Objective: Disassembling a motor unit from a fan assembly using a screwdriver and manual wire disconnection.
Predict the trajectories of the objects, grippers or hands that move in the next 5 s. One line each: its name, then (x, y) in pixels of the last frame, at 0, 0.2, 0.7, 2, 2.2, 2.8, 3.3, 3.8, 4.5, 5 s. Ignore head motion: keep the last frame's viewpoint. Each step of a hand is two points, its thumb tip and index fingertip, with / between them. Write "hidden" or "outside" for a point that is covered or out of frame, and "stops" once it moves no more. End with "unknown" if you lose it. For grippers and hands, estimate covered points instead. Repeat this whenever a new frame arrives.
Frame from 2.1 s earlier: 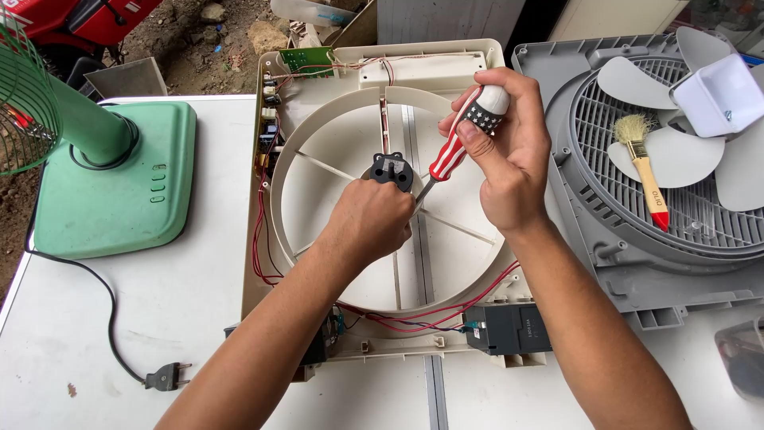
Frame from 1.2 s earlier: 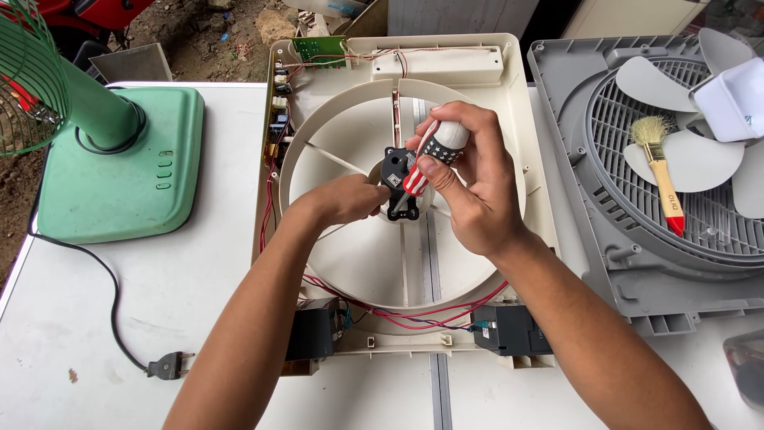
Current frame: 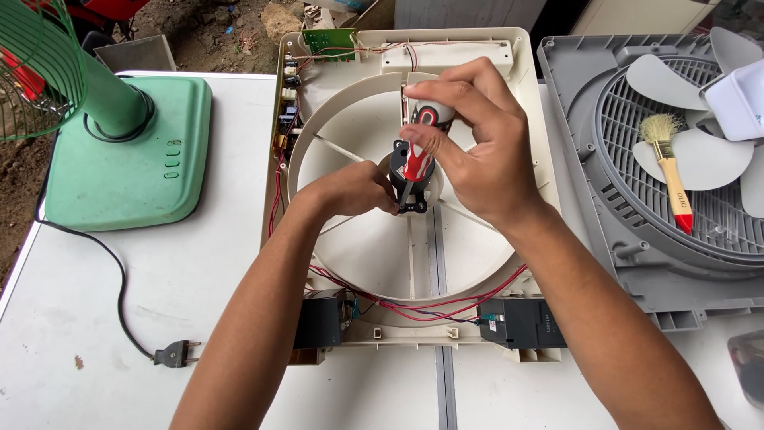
screwdriver with stars-and-stripes handle: (421, 148) (417, 145) (409, 144) (410, 143) (417, 146) (411, 166) (419, 159) (418, 157) (432, 156) (427, 151)
right hand: (401, 127)/(406, 93) (414, 124)/(407, 87) (381, 125)/(391, 80) (427, 131)/(384, 101) (391, 95)/(430, 74) (401, 128)/(394, 105) (401, 136)/(400, 100) (408, 128)/(396, 116) (401, 129)/(401, 108) (396, 129)/(429, 95)

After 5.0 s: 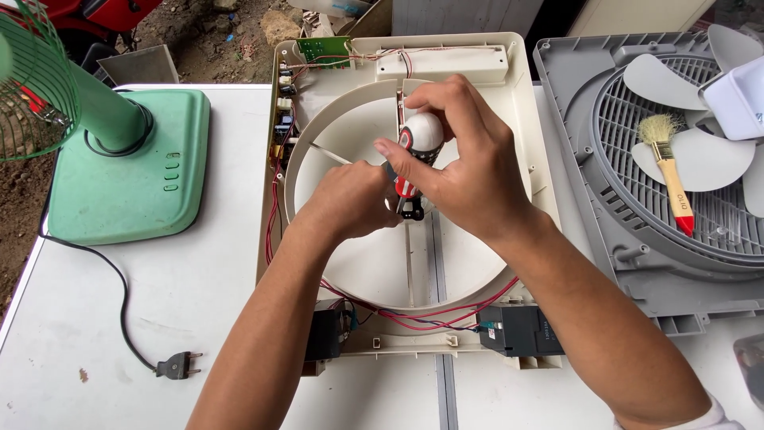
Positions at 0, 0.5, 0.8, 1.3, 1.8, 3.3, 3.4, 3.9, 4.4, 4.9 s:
screwdriver with stars-and-stripes handle: (413, 162) (432, 156) (434, 151) (428, 154) (454, 123) (483, 89) (482, 83) (465, 75) (462, 81) (459, 85)
left hand: (389, 216)/(384, 211) (391, 219)/(373, 205) (396, 220)/(374, 208) (386, 198)/(367, 210) (348, 136)/(342, 147) (384, 142)/(395, 177) (388, 141)/(393, 168) (402, 144)/(419, 149) (409, 149)/(424, 155) (411, 152)/(423, 160)
right hand: (381, 141)/(412, 107) (402, 129)/(438, 107) (411, 118)/(447, 97) (406, 120)/(439, 101) (466, 64)/(492, 65) (483, 83)/(495, 50) (483, 77)/(493, 47) (468, 81)/(486, 51) (468, 88)/(486, 59) (467, 91)/(484, 63)

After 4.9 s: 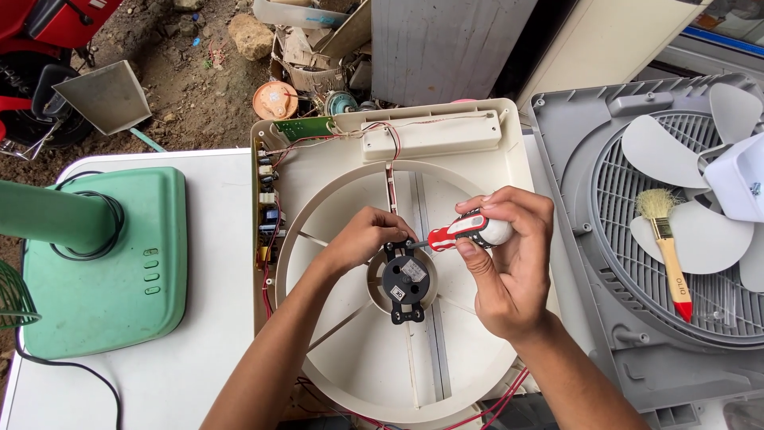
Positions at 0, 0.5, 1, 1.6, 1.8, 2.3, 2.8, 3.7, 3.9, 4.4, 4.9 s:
screwdriver with stars-and-stripes handle: (461, 233) (464, 229) (463, 227) (422, 236) (419, 241) (397, 238) (424, 230) (432, 244) (433, 239) (441, 232) (439, 242)
left hand: (406, 236)/(419, 242) (406, 239)/(417, 243) (406, 238)/(417, 243) (404, 240)/(417, 242) (404, 240)/(413, 241) (406, 243)/(413, 238) (400, 237)/(406, 233) (395, 246)/(402, 238) (393, 245)/(399, 240) (397, 247)/(402, 240) (400, 247)/(402, 243)
right hand: (469, 238)/(487, 213) (474, 231)/(491, 207) (472, 231)/(489, 201) (413, 232)/(406, 199) (404, 236)/(399, 198) (371, 238)/(391, 197) (396, 216)/(401, 187) (444, 226)/(425, 200) (405, 230)/(424, 204) (453, 218)/(439, 179) (417, 226)/(437, 199)

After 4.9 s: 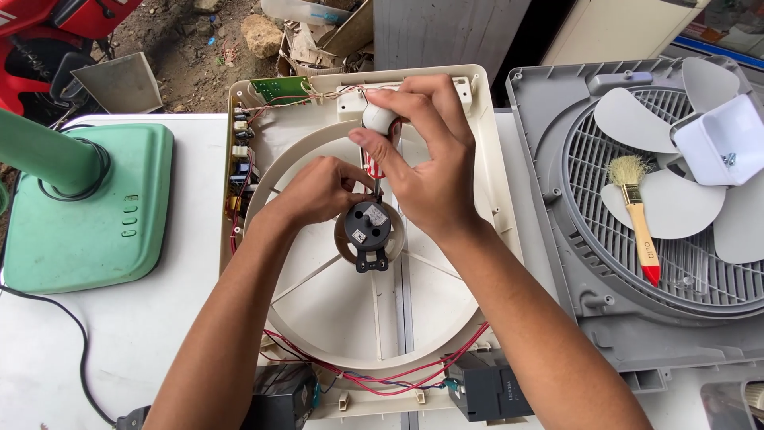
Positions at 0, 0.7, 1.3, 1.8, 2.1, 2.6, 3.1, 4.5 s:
screwdriver with stars-and-stripes handle: (376, 146) (370, 144) (374, 143) (372, 140) (374, 141) (374, 141) (375, 140) (396, 130)
left hand: (369, 201)/(371, 197) (366, 199)/(375, 192) (366, 199)/(375, 192) (367, 198)/(375, 191) (370, 198)/(375, 185) (376, 201)/(373, 194) (367, 198)/(376, 190) (343, 187)/(327, 205)
right hand: (355, 129)/(371, 97) (374, 131)/(365, 91) (382, 131)/(368, 89) (373, 124)/(368, 85) (380, 128)/(370, 84) (359, 128)/(366, 82) (373, 124)/(372, 79) (409, 101)/(428, 66)

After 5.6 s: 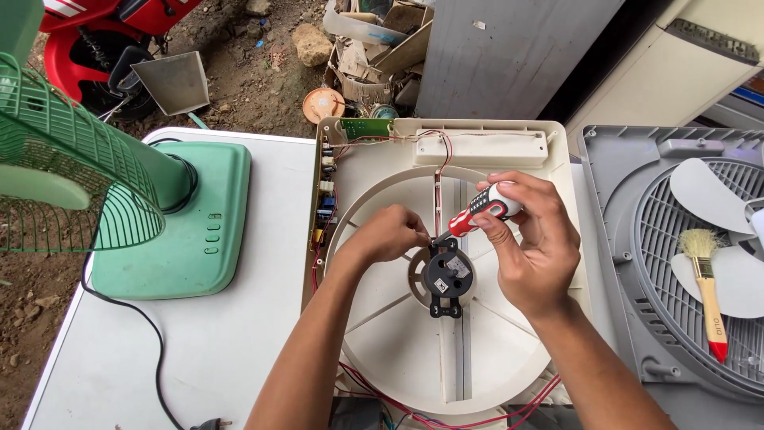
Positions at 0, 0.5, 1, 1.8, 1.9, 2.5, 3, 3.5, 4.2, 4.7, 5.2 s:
screwdriver with stars-and-stripes handle: (474, 216) (480, 216) (474, 220) (474, 220) (474, 219) (479, 217) (481, 213) (455, 227) stops
left hand: (432, 242)/(423, 246) (429, 242)/(421, 244) (427, 241)/(424, 247) (430, 241)/(425, 248) (430, 241)/(425, 247) (431, 242)/(425, 247) (432, 242)/(424, 247) (431, 241)/(428, 243) (431, 244)/(427, 243) (427, 244)/(424, 242) (425, 239)/(434, 227)
right hand: (482, 213)/(503, 190) (486, 210)/(506, 185) (476, 216)/(491, 184) (483, 213)/(499, 184) (483, 213)/(500, 183) (489, 205)/(506, 175) (495, 202)/(512, 171) (458, 227)/(459, 198) (433, 216)/(448, 185) (425, 215)/(436, 190) (450, 204)/(450, 179)

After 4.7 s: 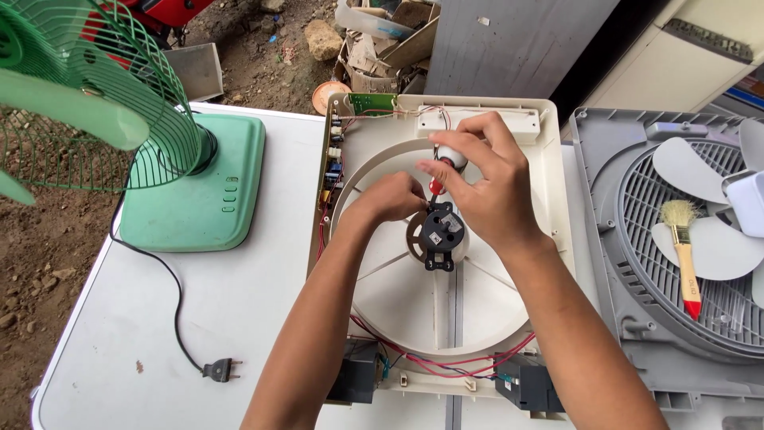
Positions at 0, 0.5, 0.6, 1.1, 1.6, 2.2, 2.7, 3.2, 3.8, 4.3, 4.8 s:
screwdriver with stars-and-stripes handle: (443, 171) (446, 167) (443, 168) (452, 168) (456, 169) (454, 176) (456, 175) (456, 181) (457, 177) (458, 172) (460, 171)
left hand: (426, 208)/(424, 209) (425, 203)/(433, 194) (424, 203)/(434, 193) (438, 208)/(428, 199) (436, 210)/(431, 198) (428, 212)/(427, 204) stops
right hand: (423, 157)/(433, 134) (444, 147)/(445, 123) (448, 147)/(440, 127) (442, 156)/(452, 127) (438, 159)/(462, 133) (453, 164)/(455, 138) (462, 159)/(466, 132) (440, 165)/(464, 138) (444, 161)/(467, 134) (446, 161)/(466, 127) (463, 162)/(474, 127)

